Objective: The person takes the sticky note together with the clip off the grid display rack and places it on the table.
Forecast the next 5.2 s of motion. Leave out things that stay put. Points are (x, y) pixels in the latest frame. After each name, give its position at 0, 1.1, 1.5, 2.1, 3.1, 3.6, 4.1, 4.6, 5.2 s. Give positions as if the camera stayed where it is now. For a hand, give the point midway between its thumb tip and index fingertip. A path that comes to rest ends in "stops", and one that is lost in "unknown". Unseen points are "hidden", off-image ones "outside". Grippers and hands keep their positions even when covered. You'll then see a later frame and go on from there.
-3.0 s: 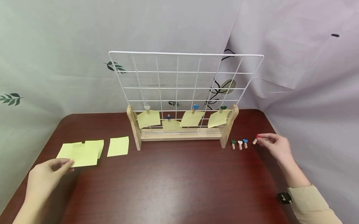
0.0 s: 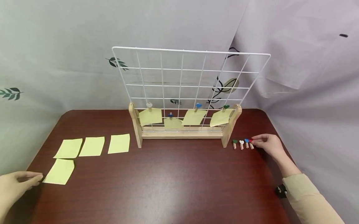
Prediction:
left hand: (30, 180) (55, 158) (71, 150) (88, 139) (110, 133) (118, 133) (127, 132) (135, 132) (143, 131)
right hand: (252, 142) (256, 133) (254, 130) (255, 125) (249, 121) (240, 122) (232, 123) (218, 124) (201, 125)

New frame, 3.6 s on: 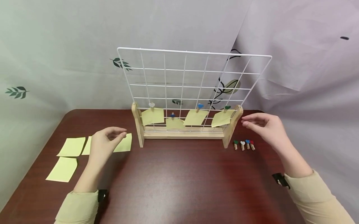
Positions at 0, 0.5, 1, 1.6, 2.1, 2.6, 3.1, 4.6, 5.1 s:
left hand: (121, 132) (130, 131) (137, 131) (145, 130) (149, 128) stops
right hand: (242, 122) (233, 123) (220, 125) (203, 125) (188, 124) (172, 122) (163, 117) (151, 105) (148, 103)

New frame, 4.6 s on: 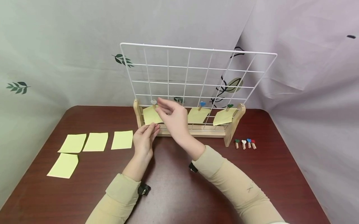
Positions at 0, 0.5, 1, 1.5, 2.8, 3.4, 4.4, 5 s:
yellow sticky note: (153, 115) (151, 116) (152, 116) (152, 116) (152, 117) (151, 122) (143, 127) (133, 130)
white heart wooden clip: (154, 104) (153, 103) (154, 104) (154, 104) (155, 105) (156, 105) (171, 108) (184, 110)
left hand: (151, 124) (152, 124) (152, 124) (152, 124) (149, 129) (146, 134) (137, 140) (125, 143)
right hand: (153, 103) (150, 101) (149, 100) (149, 102) (152, 101) (154, 101) (171, 103) (184, 105)

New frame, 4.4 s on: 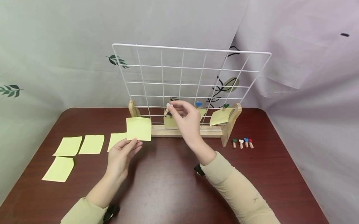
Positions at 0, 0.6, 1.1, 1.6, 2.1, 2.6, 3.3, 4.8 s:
yellow sticky note: (139, 129) (129, 132) (119, 136) (111, 141) (102, 147) (91, 155) (91, 160) (93, 162)
white heart wooden clip: (167, 109) (180, 110) (195, 115) (209, 119) (220, 124) (227, 131) (236, 137) (237, 152)
left hand: (132, 142) (121, 145) (110, 149) (98, 155) (87, 161) (78, 168) (74, 173) (70, 181)
right hand: (166, 104) (179, 106) (193, 112) (209, 116) (220, 122) (227, 128) (237, 135) (236, 152)

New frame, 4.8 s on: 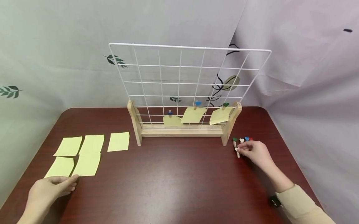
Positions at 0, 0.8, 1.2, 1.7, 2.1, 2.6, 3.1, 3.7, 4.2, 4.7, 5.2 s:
left hand: (70, 182) (82, 169) (92, 162) (103, 154) (115, 148) (125, 145) (135, 139) (146, 134) (153, 131) (157, 128) (159, 125)
right hand: (237, 152) (239, 148) (238, 144) (231, 140) (226, 138) (218, 135) (209, 132) (198, 127) (188, 125) (179, 122) (175, 117)

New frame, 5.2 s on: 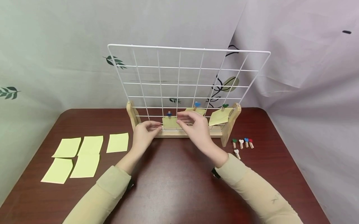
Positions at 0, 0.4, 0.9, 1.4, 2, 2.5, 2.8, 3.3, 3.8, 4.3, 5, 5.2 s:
yellow sticky note: (171, 123) (171, 123) (171, 123) (168, 124) (167, 124) (167, 123) (167, 123) (167, 123) (168, 125) (166, 128) (167, 132) (166, 134)
dark blue heart wooden clip: (169, 114) (169, 114) (169, 114) (169, 114) (169, 114) (169, 114) (169, 115) (169, 114) (169, 115) (167, 115) (172, 120) (175, 121)
left hand: (158, 126) (158, 125) (159, 125) (161, 126) (160, 126) (161, 126) (161, 126) (161, 126) (160, 128) (157, 131) (154, 138) (152, 139)
right hand: (174, 118) (171, 116) (169, 116) (167, 114) (166, 114) (166, 113) (165, 113) (165, 111) (166, 110) (165, 111) (171, 117) (174, 118)

